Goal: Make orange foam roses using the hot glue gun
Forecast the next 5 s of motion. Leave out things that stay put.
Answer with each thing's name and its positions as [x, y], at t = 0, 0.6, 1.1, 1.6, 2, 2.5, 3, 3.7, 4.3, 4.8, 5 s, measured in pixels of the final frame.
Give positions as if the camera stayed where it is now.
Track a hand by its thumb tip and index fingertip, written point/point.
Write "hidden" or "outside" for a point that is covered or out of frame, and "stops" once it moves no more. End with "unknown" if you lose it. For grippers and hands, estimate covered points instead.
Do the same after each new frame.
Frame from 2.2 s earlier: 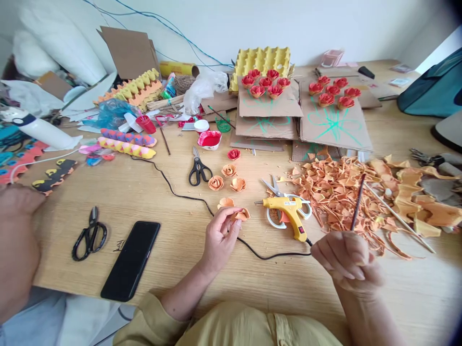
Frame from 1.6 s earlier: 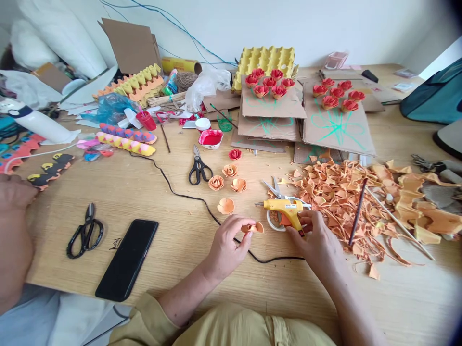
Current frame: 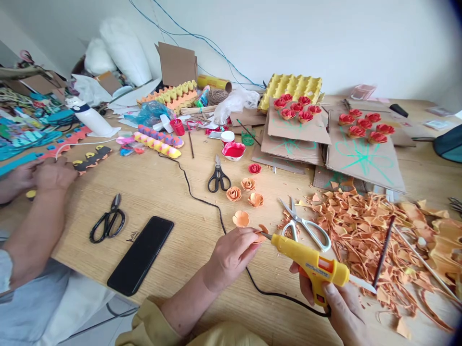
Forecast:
yellow hot glue gun: [315, 264] [311, 267] [310, 267] [307, 266] [309, 267] [307, 267] [313, 261] [347, 247] [315, 231] [309, 232] [309, 232]
partly rolled orange foam rose: [260, 234] [262, 233] [263, 233] [264, 231] [264, 231] [263, 231] [261, 231] [258, 235] [263, 243] [267, 251] [268, 254]
left hand: [257, 244]/[265, 240] [258, 246]/[266, 243] [258, 246]/[265, 242] [257, 244]/[264, 240] [257, 244]/[263, 240] [257, 244]/[264, 239] [255, 240]/[262, 237] [252, 243]/[262, 231] [260, 249]/[267, 245] [264, 258]/[270, 254] [266, 261]/[271, 255]
right hand: [323, 282]/[297, 275] [318, 284]/[300, 274] [318, 285]/[298, 271] [312, 289]/[299, 281] [315, 286]/[297, 278] [311, 288]/[298, 273] [320, 279]/[302, 266] [355, 263]/[334, 258] [320, 242]/[327, 242] [316, 247]/[320, 249] [285, 263]/[281, 264]

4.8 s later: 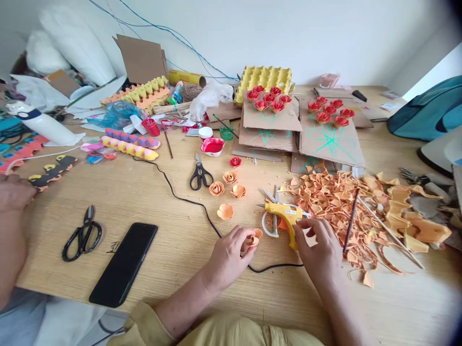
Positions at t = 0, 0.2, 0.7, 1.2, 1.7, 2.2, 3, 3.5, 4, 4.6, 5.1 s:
left hand: [251, 245]/[255, 240] [253, 248]/[256, 241] [255, 254]/[260, 243] [256, 250]/[257, 247] [254, 251]/[257, 243] [253, 247]/[257, 247] [254, 244]/[263, 246] [256, 250]/[260, 247] stops
right hand: [295, 226]/[298, 227] [269, 245]/[265, 247] [270, 242]/[262, 232] [280, 242]/[274, 245] [265, 249]/[258, 251] [264, 249]/[258, 250] [266, 246]/[262, 251] [266, 246]/[263, 253] [265, 247]/[260, 249] [266, 247]/[262, 252] [266, 248]/[263, 253]

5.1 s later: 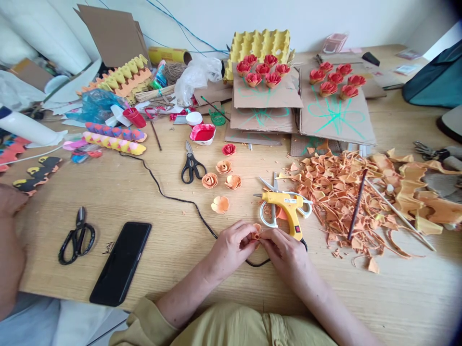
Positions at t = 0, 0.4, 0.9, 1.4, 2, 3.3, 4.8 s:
partly rolled orange foam rose: [256, 234] [252, 233] [247, 226] [250, 232] [236, 230] [254, 239] [256, 241]
left hand: [255, 242]/[260, 239] [256, 241]/[257, 240] [249, 234]/[248, 233] [252, 239]/[248, 232] [234, 225]/[237, 227] [255, 245]/[257, 244] [254, 247]/[259, 247]
right hand: [263, 240]/[261, 245] [273, 237]/[276, 247] [290, 233]/[285, 240] [274, 237]/[266, 217] [291, 239]/[277, 246] [260, 250]/[253, 237] [256, 254]/[252, 235]

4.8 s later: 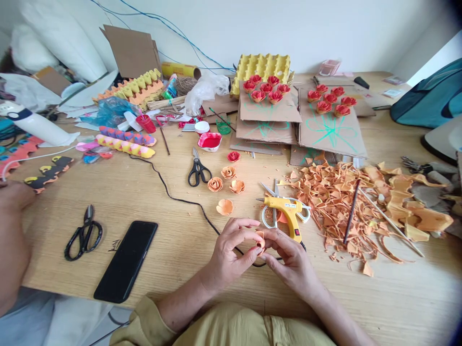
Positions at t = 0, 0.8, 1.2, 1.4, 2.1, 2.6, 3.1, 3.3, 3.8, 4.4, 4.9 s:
partly rolled orange foam rose: [259, 240] [259, 242] [265, 239] [266, 237] [270, 238] [263, 239] [258, 243] [259, 244] [259, 247] [257, 243] [256, 244]
left hand: [258, 246]/[262, 246] [257, 245]/[258, 237] [244, 228]/[237, 234] [243, 226]/[237, 225] [252, 235]/[240, 205] [266, 255]/[264, 229] [266, 256]/[262, 236] [265, 258]/[262, 237] [259, 256]/[266, 247] [260, 251]/[263, 244] [261, 252]/[265, 244]
right hand: [259, 253]/[255, 235] [260, 253]/[256, 240] [265, 246]/[261, 233] [267, 246]/[263, 233] [271, 247]/[267, 233] [267, 250]/[261, 236] [266, 246]/[263, 241] [268, 246]/[267, 243] [267, 248]/[266, 251] [267, 249]/[260, 249] [267, 252]/[258, 253]

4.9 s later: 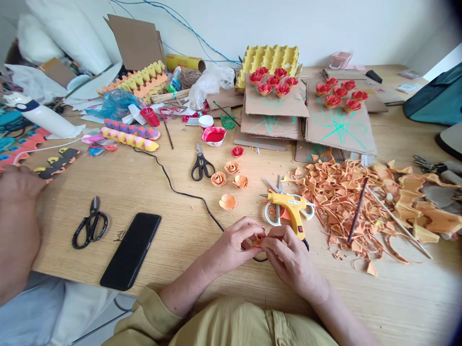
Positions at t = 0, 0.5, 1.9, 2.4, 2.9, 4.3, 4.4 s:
yellow hot glue gun: [291, 204] [291, 204] [291, 204] [291, 204] [291, 204] [309, 214] [309, 215]
partly rolled orange foam rose: [258, 239] [260, 236] [255, 230] [252, 225] [257, 205] [251, 204] [251, 204]
left hand: [263, 247]/[267, 240] [264, 245]/[266, 238] [257, 234]/[259, 225] [254, 230]/[254, 220] [262, 212]/[258, 202] [255, 209]/[254, 199] [255, 210]/[254, 199]
right hand: [269, 247]/[260, 248] [270, 242]/[265, 240] unknown

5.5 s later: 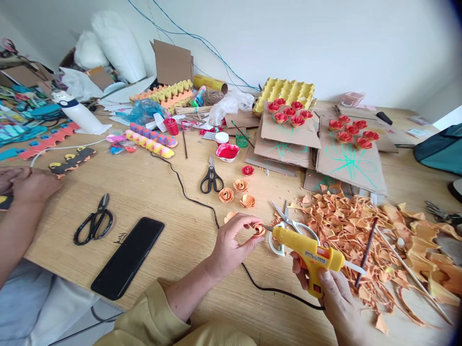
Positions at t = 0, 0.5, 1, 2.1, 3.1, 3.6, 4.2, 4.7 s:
yellow hot glue gun: [313, 253] [310, 259] [316, 255] [337, 247] [301, 241] stops
partly rolled orange foam rose: [258, 230] [260, 230] [261, 231] [261, 232] [276, 260] stops
left hand: [263, 235]/[262, 224] [265, 236]/[263, 225] [267, 239]/[260, 225] [269, 244]/[261, 228] [280, 267]/[280, 259] [280, 268]/[281, 262] [282, 269]/[283, 265] [283, 266]/[286, 261]
right hand: [318, 269]/[294, 272] [313, 278]/[293, 271] [329, 269]/[295, 263] [353, 259]/[315, 251] [286, 261]/[285, 246] [286, 262]/[286, 247] stops

